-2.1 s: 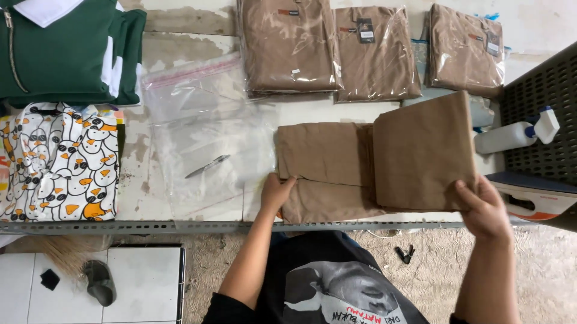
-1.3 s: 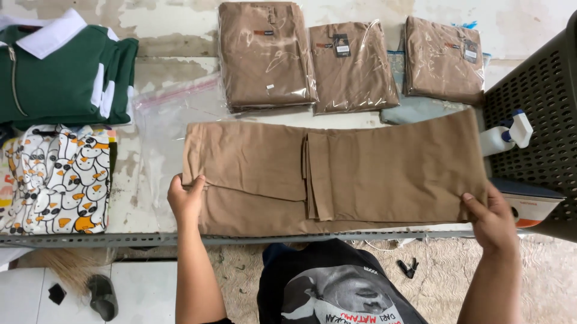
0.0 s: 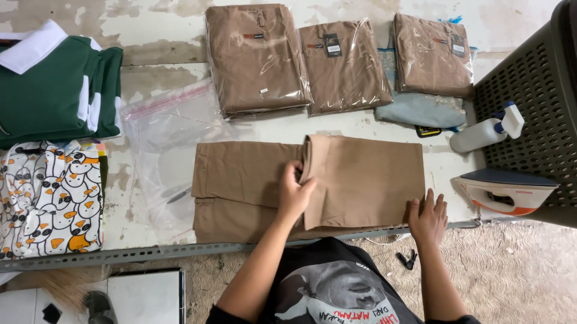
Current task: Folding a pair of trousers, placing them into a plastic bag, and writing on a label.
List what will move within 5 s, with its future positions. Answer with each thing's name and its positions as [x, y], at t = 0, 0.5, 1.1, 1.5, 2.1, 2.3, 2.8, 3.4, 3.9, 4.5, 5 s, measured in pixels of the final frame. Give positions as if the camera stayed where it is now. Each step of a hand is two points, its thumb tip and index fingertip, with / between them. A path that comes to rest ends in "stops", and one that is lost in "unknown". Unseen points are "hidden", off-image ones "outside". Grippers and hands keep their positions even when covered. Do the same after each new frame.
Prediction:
gray-blue fabric pouch: [420, 108] [420, 108] [420, 108] [420, 108] [427, 103] [429, 105] [427, 119] stops
left hand: [315, 182]/[305, 171] [288, 192]/[274, 173] [267, 182]/[260, 186] [256, 183]/[249, 179] [293, 182]/[281, 168] [292, 183]/[280, 168] [293, 182]/[281, 168] [288, 188]/[271, 174] [290, 221]/[283, 201] [306, 213]/[301, 191] [302, 212]/[285, 189]
right hand: [413, 198]/[429, 192] [394, 191]/[411, 171] [405, 176]/[413, 179] [404, 181]/[417, 173] [422, 114]/[405, 127] [425, 118]/[418, 129] [408, 152]/[421, 144] [389, 189]/[405, 173] [398, 206]/[412, 194] [317, 221]/[312, 201] [335, 195]/[345, 174]

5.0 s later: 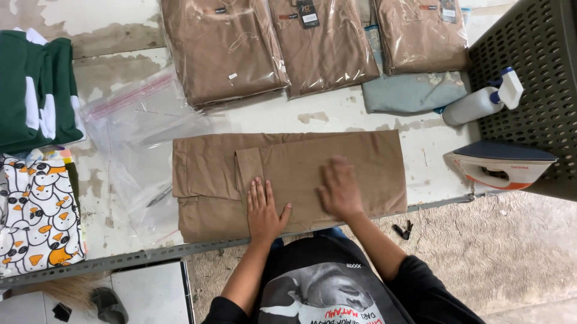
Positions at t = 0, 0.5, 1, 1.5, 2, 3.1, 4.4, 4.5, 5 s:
brown trousers: [290, 183] [290, 183] [290, 183] [290, 183] [290, 183] [292, 181] [241, 193] [238, 189] [238, 186]
left hand: [289, 204]/[268, 181] [277, 174]/[269, 156] [275, 176]/[260, 157] [267, 173]/[258, 157] [270, 172]/[258, 155] [301, 223]/[306, 200] [206, 191]/[231, 173] [192, 187]/[209, 169] [196, 184]/[196, 174]
right hand: [322, 183]/[331, 160] [356, 152]/[363, 136] [362, 157]/[378, 142] [371, 152]/[381, 136] [390, 189]/[409, 170] [408, 204]/[399, 192] [236, 222]/[247, 190] [216, 232]/[220, 199] [266, 187]/[278, 166]

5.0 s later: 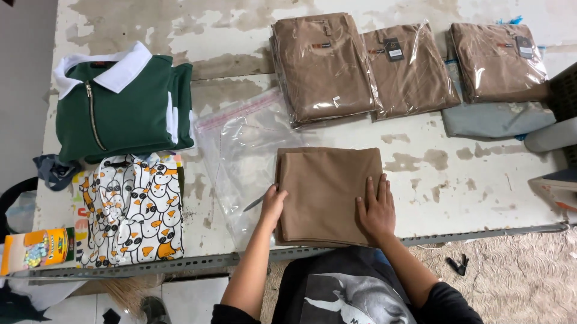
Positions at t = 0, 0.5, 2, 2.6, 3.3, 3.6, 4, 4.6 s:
brown trousers: [328, 196] [330, 193] [330, 193] [335, 193] [430, 203] [450, 190] [431, 182] [430, 183]
left hand: [287, 193]/[282, 185] [307, 173]/[299, 152] [292, 203]/[275, 203] [298, 198]/[286, 201] [371, 196]/[351, 153] [430, 145]/[403, 144] [409, 204]/[386, 200] [410, 228]/[383, 213]
right hand: [359, 198]/[369, 179] [360, 169]/[369, 152] [324, 248]/[319, 220] [312, 253]/[309, 218] [486, 207]/[494, 189] [516, 154]/[513, 154] [488, 202]/[500, 200] [486, 207]/[495, 199]

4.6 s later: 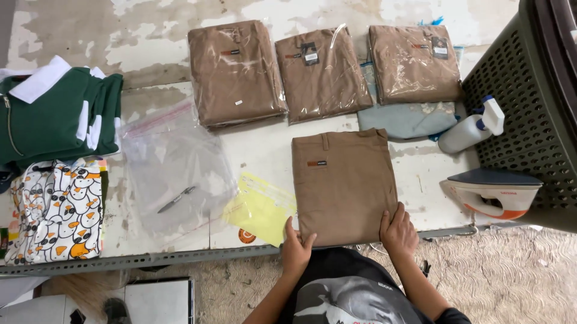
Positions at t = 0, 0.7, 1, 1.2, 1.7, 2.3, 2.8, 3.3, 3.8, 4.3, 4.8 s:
left hand: [310, 231]/[290, 216] [323, 240]/[313, 216] [327, 243]/[320, 218] [326, 243]/[320, 217] [328, 243]/[321, 218] [328, 243]/[321, 217] [326, 220]/[317, 201] [325, 196]/[318, 175] stops
right hand: [386, 211]/[399, 203] [345, 186]/[344, 177] [325, 174]/[322, 169] [324, 171]/[322, 173] [327, 172]/[325, 168] [333, 173]/[329, 171] [349, 181]/[350, 180] [445, 301]/[444, 306] [375, 293]/[374, 291] outside outside

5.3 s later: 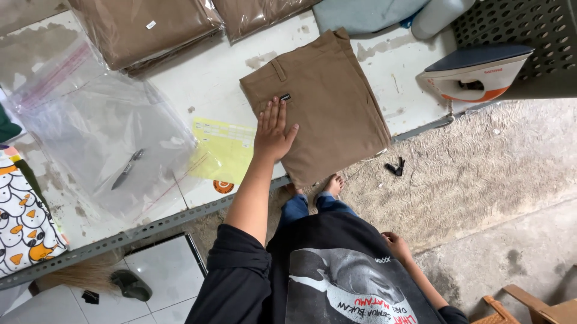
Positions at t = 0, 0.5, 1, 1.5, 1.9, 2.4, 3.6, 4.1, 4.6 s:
black thread snips: hidden hidden hidden hidden [416, 153] [311, 108] [368, 93] [403, 87] [400, 89]
left hand: [297, 124]/[283, 102] [304, 146]/[288, 126] [300, 194]/[284, 179] [294, 143]/[287, 132] [293, 94]/[290, 90] [285, 94]/[288, 96] [252, 112]/[258, 116] [253, 190]/[249, 183] [252, 230]/[257, 233]
right hand: [380, 233]/[380, 232] [419, 182]/[423, 170] [454, 108]/[455, 104] [462, 109]/[485, 104] [411, 157]/[414, 157] [305, 108]/[308, 98] [357, 86]/[364, 80] [374, 91]/[387, 73] [344, 120]/[353, 92]

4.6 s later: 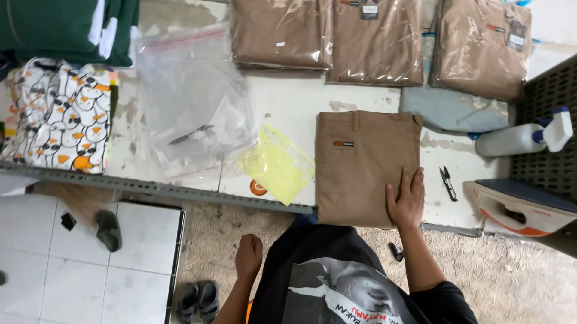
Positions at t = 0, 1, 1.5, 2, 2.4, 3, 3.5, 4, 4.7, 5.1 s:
clear plastic bag: [200, 124] [211, 133] [244, 134] [277, 140] [271, 140] [276, 139] [273, 140] [325, 89] [314, 120] [312, 127]
left hand: [258, 238]/[260, 243] [224, 188]/[227, 188] [208, 184]/[215, 167] [250, 185]/[256, 179] [274, 182]/[269, 177] [242, 175]/[243, 172] [254, 179]/[254, 169] [243, 165]/[265, 162] [278, 186]/[249, 151] [276, 179]/[264, 156]
right hand: [388, 186]/[406, 166] [283, 157]/[290, 151] [304, 149]/[302, 138] [301, 144]/[308, 121] [288, 186]/[290, 176] [291, 196]/[293, 187] [264, 176]/[257, 151] [334, 158]/[329, 137] [310, 192]/[327, 160] [362, 187]/[361, 184]

